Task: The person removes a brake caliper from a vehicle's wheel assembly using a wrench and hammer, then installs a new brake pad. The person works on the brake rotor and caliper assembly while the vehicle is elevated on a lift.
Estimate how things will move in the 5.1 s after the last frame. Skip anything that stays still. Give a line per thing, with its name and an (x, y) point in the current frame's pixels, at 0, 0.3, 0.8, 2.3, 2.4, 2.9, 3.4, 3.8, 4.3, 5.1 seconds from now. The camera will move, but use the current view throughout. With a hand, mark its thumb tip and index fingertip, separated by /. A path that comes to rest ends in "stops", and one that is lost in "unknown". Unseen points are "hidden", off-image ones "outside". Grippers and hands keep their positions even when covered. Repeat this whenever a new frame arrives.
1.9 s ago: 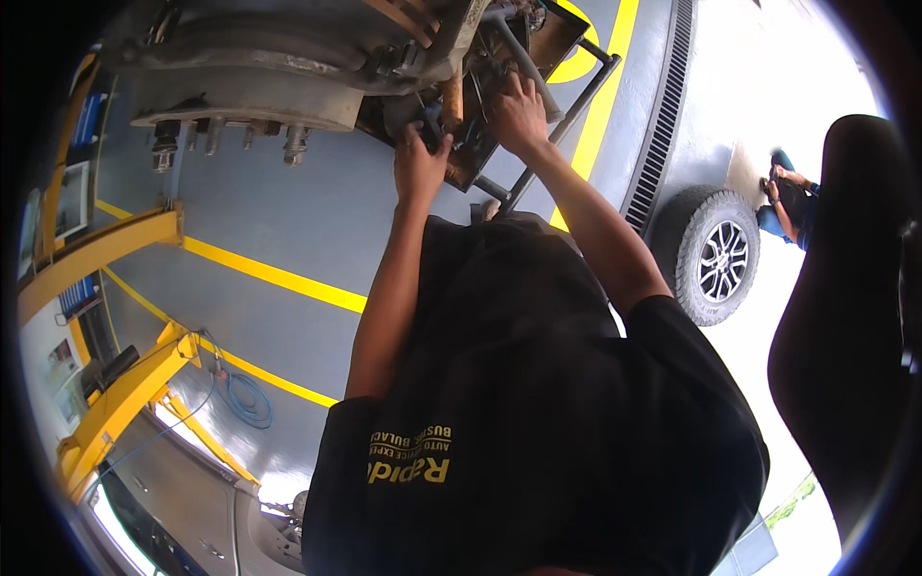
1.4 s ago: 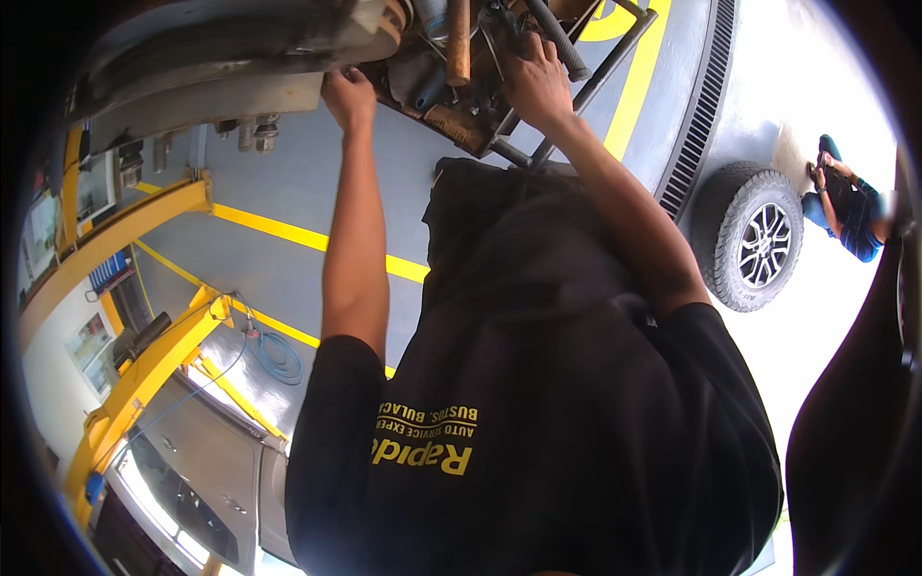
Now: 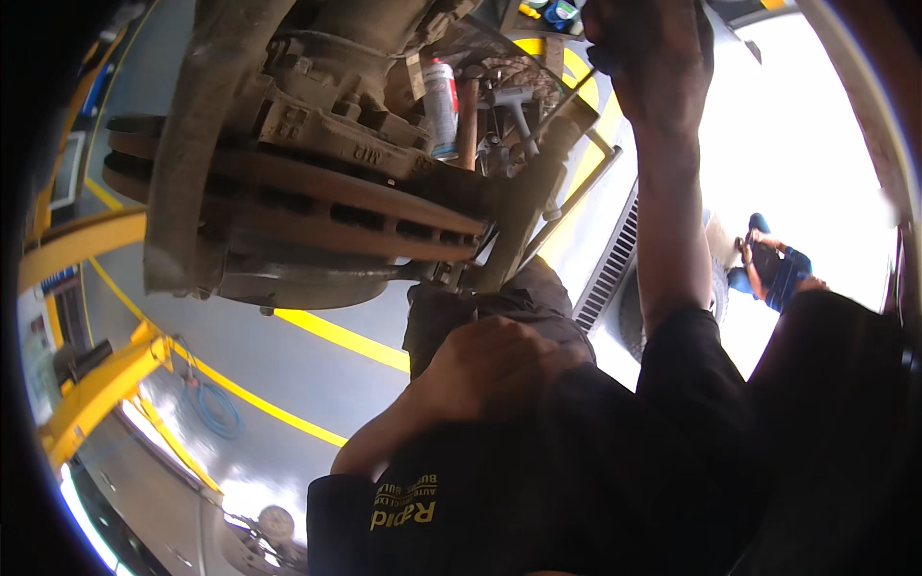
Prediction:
long screwdriver with dark handle: (592, 72) (589, 63) (550, 67) (542, 119) (543, 119) (565, 109) (538, 116) (551, 94) (543, 100) (535, 97)
left hand: (550, 363)/(577, 354) (620, 340)/(640, 330) (520, 307)/(505, 281) (489, 277)/(477, 243) (490, 275)/(477, 240) (474, 289)/(467, 220) (484, 280)/(476, 209) (483, 277)/(476, 218) (489, 276)/(470, 228) (497, 297)/(472, 281)
right hand: outside outside (618, 1)/outside (569, 115)/(538, 91) (577, 113)/(546, 89) (589, 96)/(571, 81) (565, 104)/(537, 80) (572, 67)/(548, 57) (575, 99)/(537, 69) (549, 87)/(535, 75)

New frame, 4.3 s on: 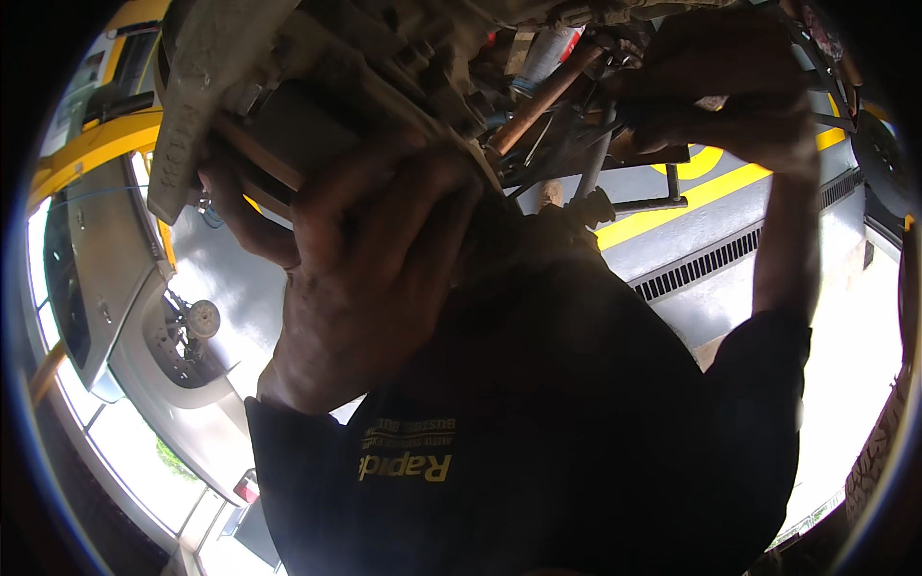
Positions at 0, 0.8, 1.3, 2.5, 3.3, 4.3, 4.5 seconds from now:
long screwdriver with dark handle: (614, 127) (641, 118) hidden hidden hidden hidden hidden
left hand: (451, 245)/(458, 195) (428, 271)/(419, 243) (455, 196)/(450, 188) (464, 186)/(461, 177) (453, 300)/(447, 301) (423, 297)/(421, 302) (422, 298)/(420, 304)
right hand: (649, 148)/(628, 94) (661, 119)/(656, 100) (567, 133)/(569, 109) (528, 200)/(521, 173) (534, 217)/(523, 180) (531, 222)/(508, 190) (530, 221)/(513, 194)

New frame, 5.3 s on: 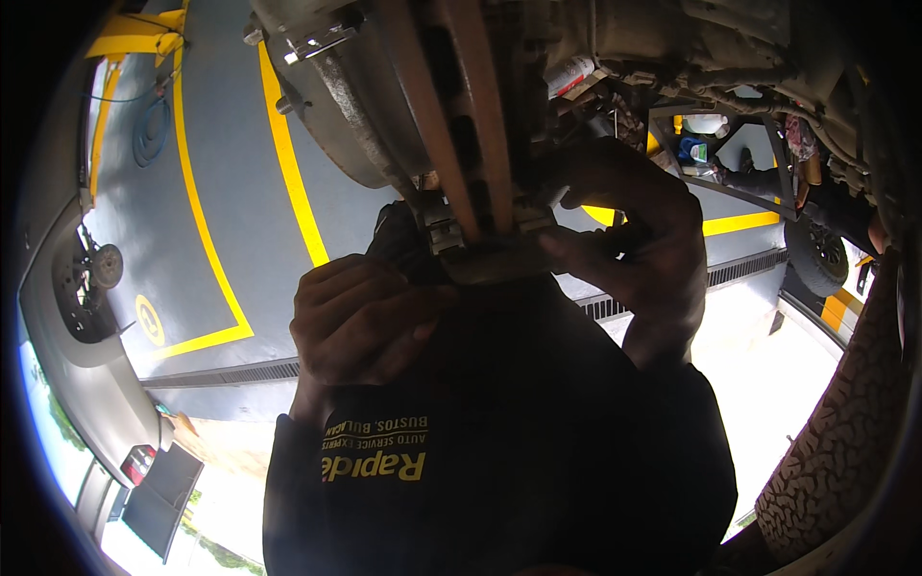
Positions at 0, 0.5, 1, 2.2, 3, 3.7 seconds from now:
left hand: (426, 297)/(428, 293) (477, 297)/(477, 256) (445, 280)/(450, 238) (457, 296)/(488, 221) (456, 271)/(477, 210) (485, 288)/(530, 224)
right hand: (553, 245)/(552, 195) (551, 234)/(547, 209) (551, 237)/(546, 211) (616, 104)/(612, 73) (525, 176)/(520, 162) unknown

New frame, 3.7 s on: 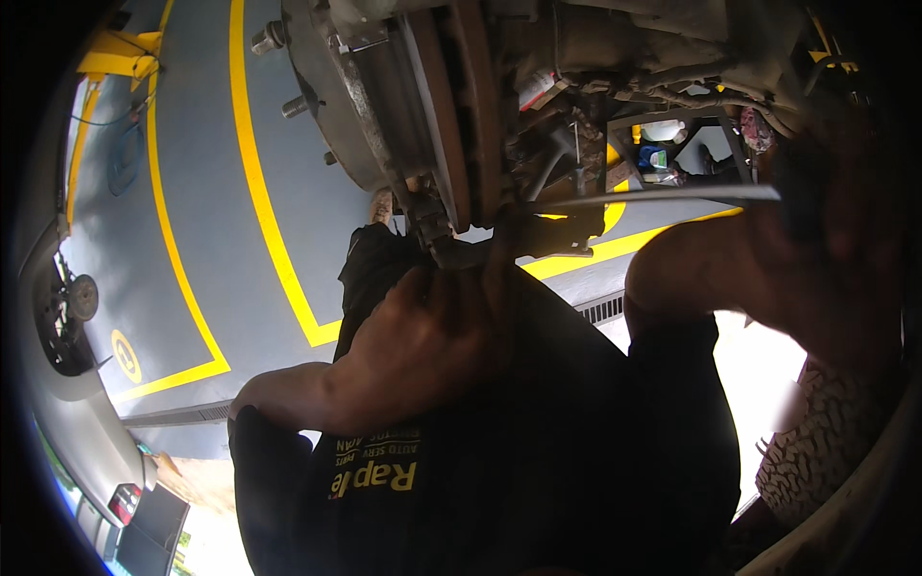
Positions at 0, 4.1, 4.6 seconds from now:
long screwdriver with dark handle: (728, 193) (566, 50) (735, 279)
left hand: (467, 281)/(505, 214) outside (321, 22)/outside

